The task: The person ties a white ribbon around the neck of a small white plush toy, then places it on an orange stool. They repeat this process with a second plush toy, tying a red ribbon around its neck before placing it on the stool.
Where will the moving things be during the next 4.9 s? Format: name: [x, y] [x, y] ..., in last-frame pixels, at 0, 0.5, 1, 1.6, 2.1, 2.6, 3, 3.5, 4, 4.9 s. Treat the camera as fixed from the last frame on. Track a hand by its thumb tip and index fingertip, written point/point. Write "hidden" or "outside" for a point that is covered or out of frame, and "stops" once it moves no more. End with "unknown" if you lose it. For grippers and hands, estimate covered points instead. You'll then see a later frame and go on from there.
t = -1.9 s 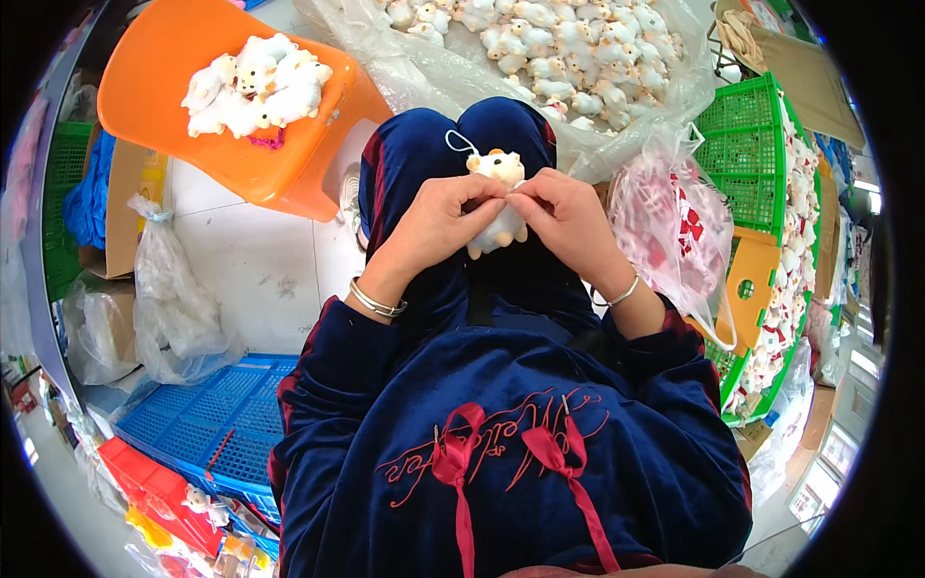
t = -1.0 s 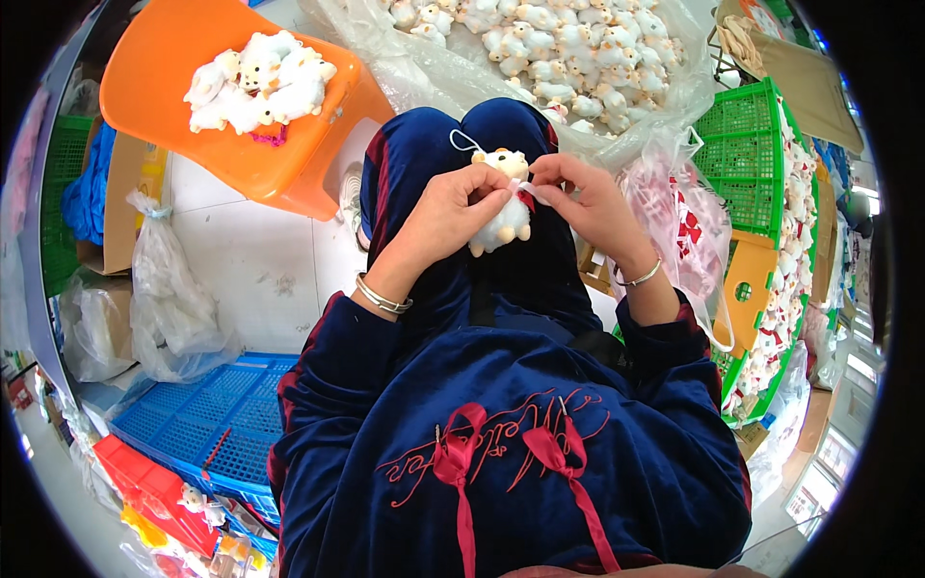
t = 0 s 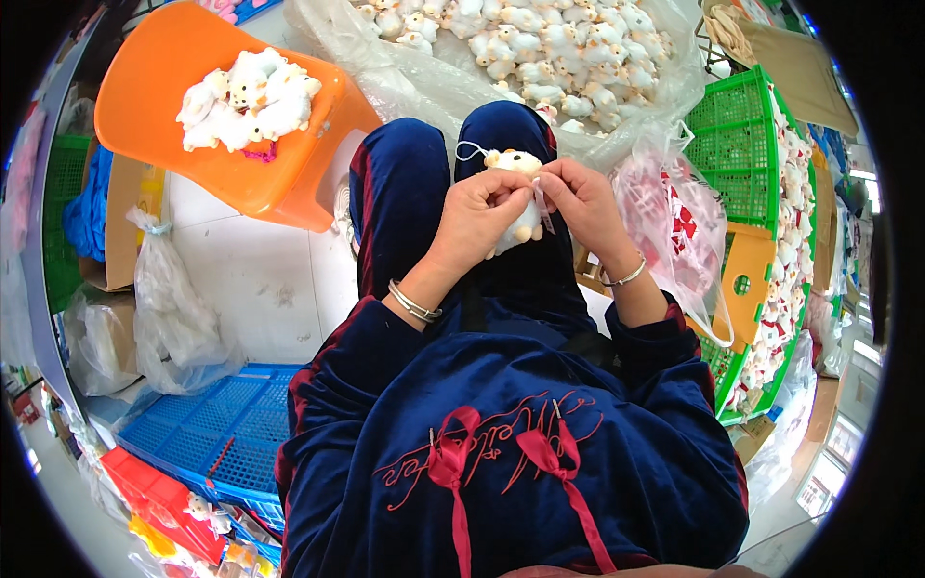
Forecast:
thin white printed ribbon: [538, 189] [545, 176] [554, 200] [553, 204] [537, 195] [536, 192] [537, 192] [534, 201] [529, 205] [527, 213]
left hand: [529, 193]/[530, 189] [542, 187]/[543, 185] [548, 207]/[542, 206] [550, 200]/[542, 196] [531, 194]/[531, 197] [532, 192]/[531, 194] [528, 195]/[526, 196] [525, 203]/[525, 200] [522, 202]/[523, 205] [513, 210]/[514, 200]
right hand: [538, 181]/[533, 184] [548, 183]/[545, 185] [555, 185]/[554, 186] [551, 193]/[550, 184] [545, 209]/[546, 205] [539, 199]/[542, 189] [541, 199]/[546, 194] [537, 207]/[543, 201] [532, 211]/[535, 202] [525, 221]/[531, 213]

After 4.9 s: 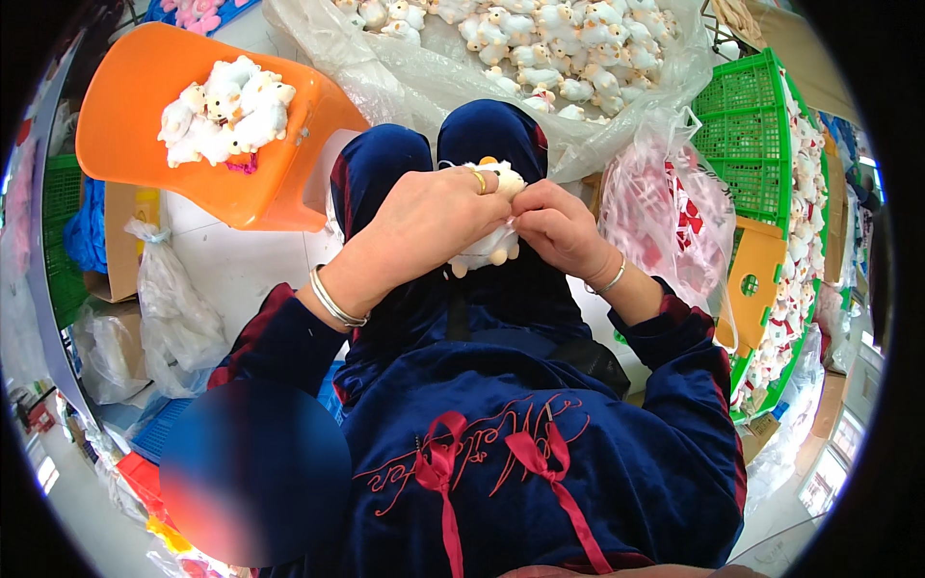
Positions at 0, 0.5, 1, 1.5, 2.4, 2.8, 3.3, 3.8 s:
small white plush toy: [488, 218] [471, 221] [467, 218] [458, 218] [460, 215] [462, 215] stops
thin white printed ribbon: [512, 221] [488, 223] [477, 218] [470, 221] [466, 210] [462, 213] [470, 212] [478, 202]
left hand: [496, 219]/[496, 208] [467, 220]/[467, 214] [464, 222]/[462, 211] [459, 228]/[459, 215] [455, 215]/[457, 207] [438, 226]/[433, 217] [446, 225]/[446, 212] [476, 229]/[478, 216]
right hand: [511, 228]/[515, 222] [496, 230]/[492, 226] [484, 227]/[487, 218] [477, 227]/[477, 219] [481, 215]/[473, 203] [496, 212]/[485, 198] [509, 210]/[507, 200] [481, 208]/[479, 210]

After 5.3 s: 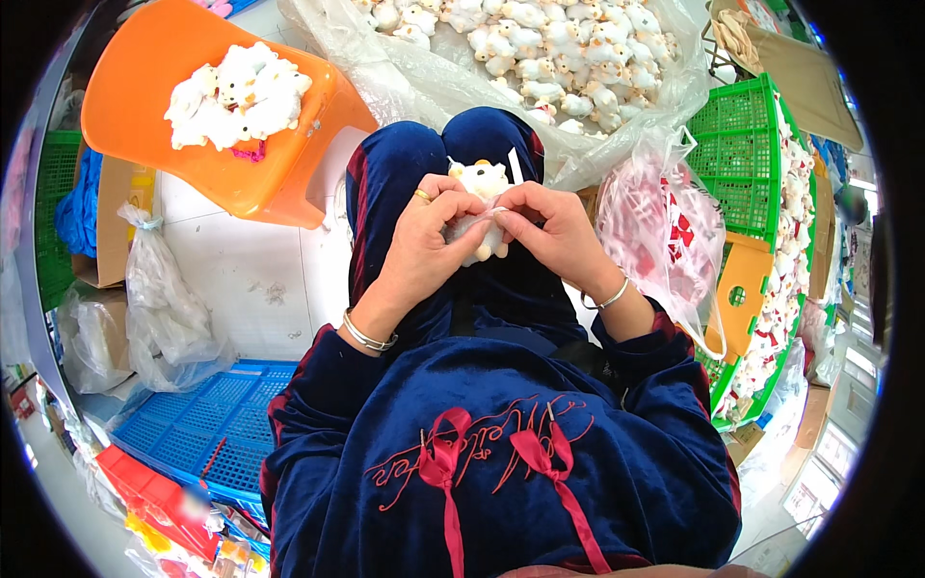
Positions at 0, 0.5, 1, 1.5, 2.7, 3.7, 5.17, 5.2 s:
left hand: [483, 226]/[482, 213] [487, 220]/[486, 210] [487, 222]/[486, 210] [484, 223]/[488, 213] [492, 210]/[492, 206] stops
right hand: [497, 216]/[496, 213] [542, 181]/[543, 168] [505, 215]/[500, 198] [503, 208]/[500, 204] [504, 212]/[501, 209] [504, 225]/[514, 216] [498, 214]/[508, 214] [497, 214]/[508, 213]

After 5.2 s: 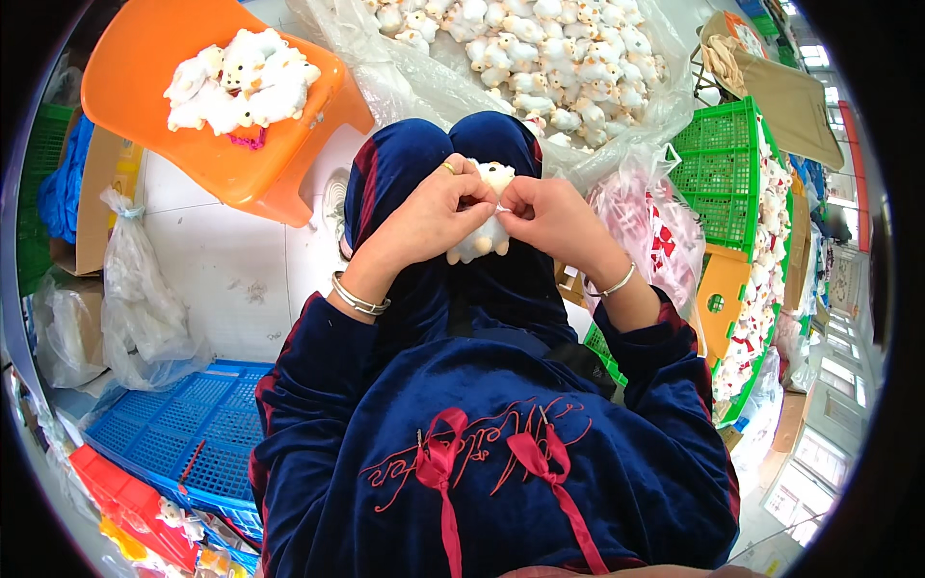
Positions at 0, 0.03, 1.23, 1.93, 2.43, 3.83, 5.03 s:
left hand: [489, 213]/[489, 209] [490, 213]/[489, 209] [489, 217]/[488, 207] [488, 219]/[486, 212] [479, 222]/[479, 212] [470, 223]/[469, 214] [476, 211]/[468, 207]
right hand: [500, 216]/[509, 216] [500, 216]/[509, 215] [498, 217]/[500, 209] [497, 223]/[504, 216] [495, 226]/[499, 220] [490, 231]/[496, 224] [491, 215]/[500, 201]

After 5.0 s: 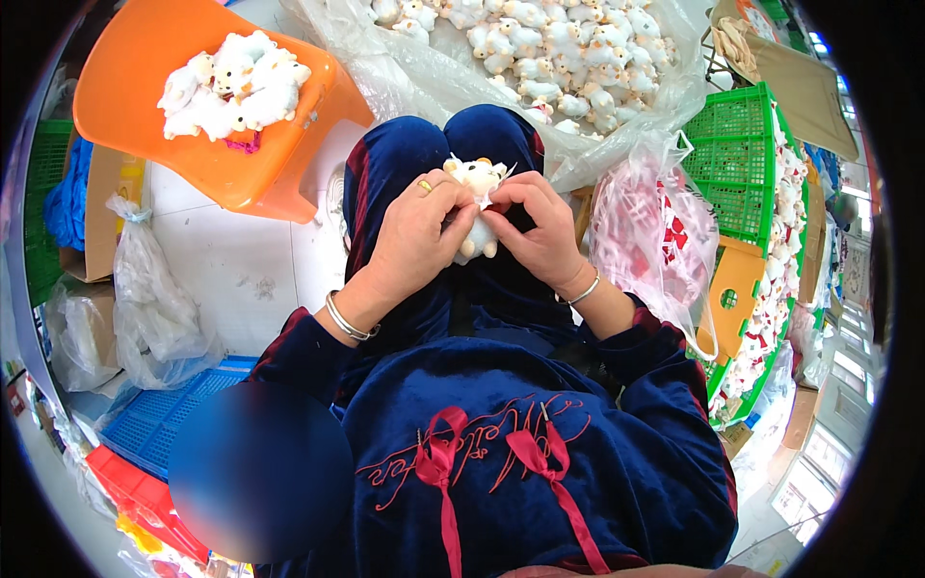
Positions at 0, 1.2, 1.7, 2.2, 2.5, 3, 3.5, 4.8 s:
left hand: [472, 210]/[463, 206] [470, 212]/[464, 207] [465, 211]/[459, 209] [424, 191]/[422, 190] [453, 207]/[446, 185] [467, 211]/[463, 213] [457, 199]/[460, 208] [465, 205]/[460, 211]
right hand: [489, 214]/[497, 199] [494, 202]/[494, 202] [494, 204]/[497, 209] [524, 192]/[514, 198] [489, 221]/[492, 215] [498, 213]/[492, 201] [492, 219]/[487, 199] [497, 206]/[494, 209]

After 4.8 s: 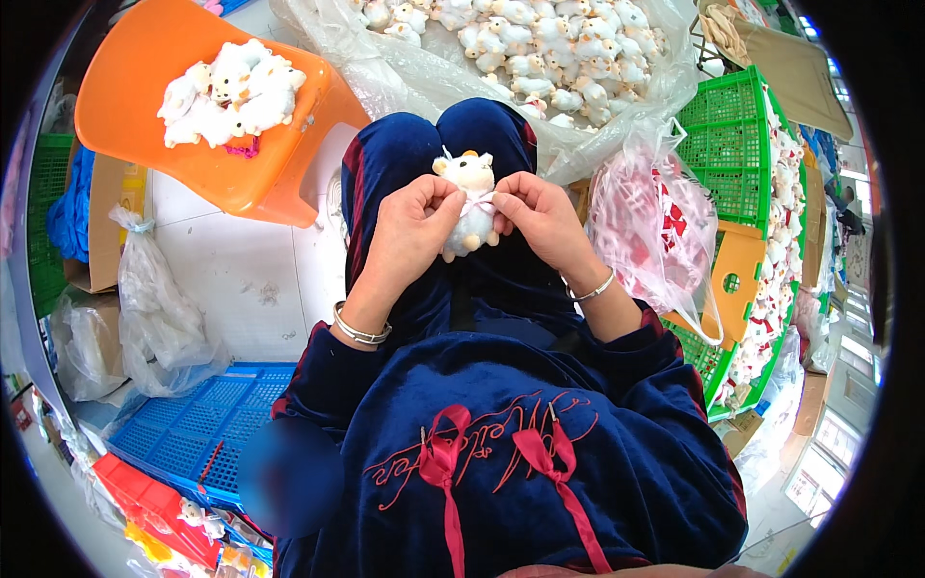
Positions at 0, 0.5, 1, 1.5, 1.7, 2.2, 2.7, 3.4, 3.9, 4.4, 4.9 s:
left hand: [460, 197]/[456, 204] [459, 196]/[459, 207] [440, 191]/[448, 207] [448, 195]/[449, 206] [447, 193]/[449, 204] [449, 205]/[435, 205] [456, 214]/[446, 213] [450, 210]/[450, 212] [458, 199]/[455, 202] [488, 203]/[457, 189] [484, 206]/[461, 190]
right hand: [493, 197]/[490, 200] [494, 196]/[494, 207] [503, 193]/[489, 202] [485, 203]/[482, 208] [483, 202]/[482, 209] [509, 177]/[492, 204] [487, 194]/[480, 203] [489, 196]/[485, 204] [491, 194]/[488, 204] [503, 190]/[497, 204] [497, 222]/[502, 234]

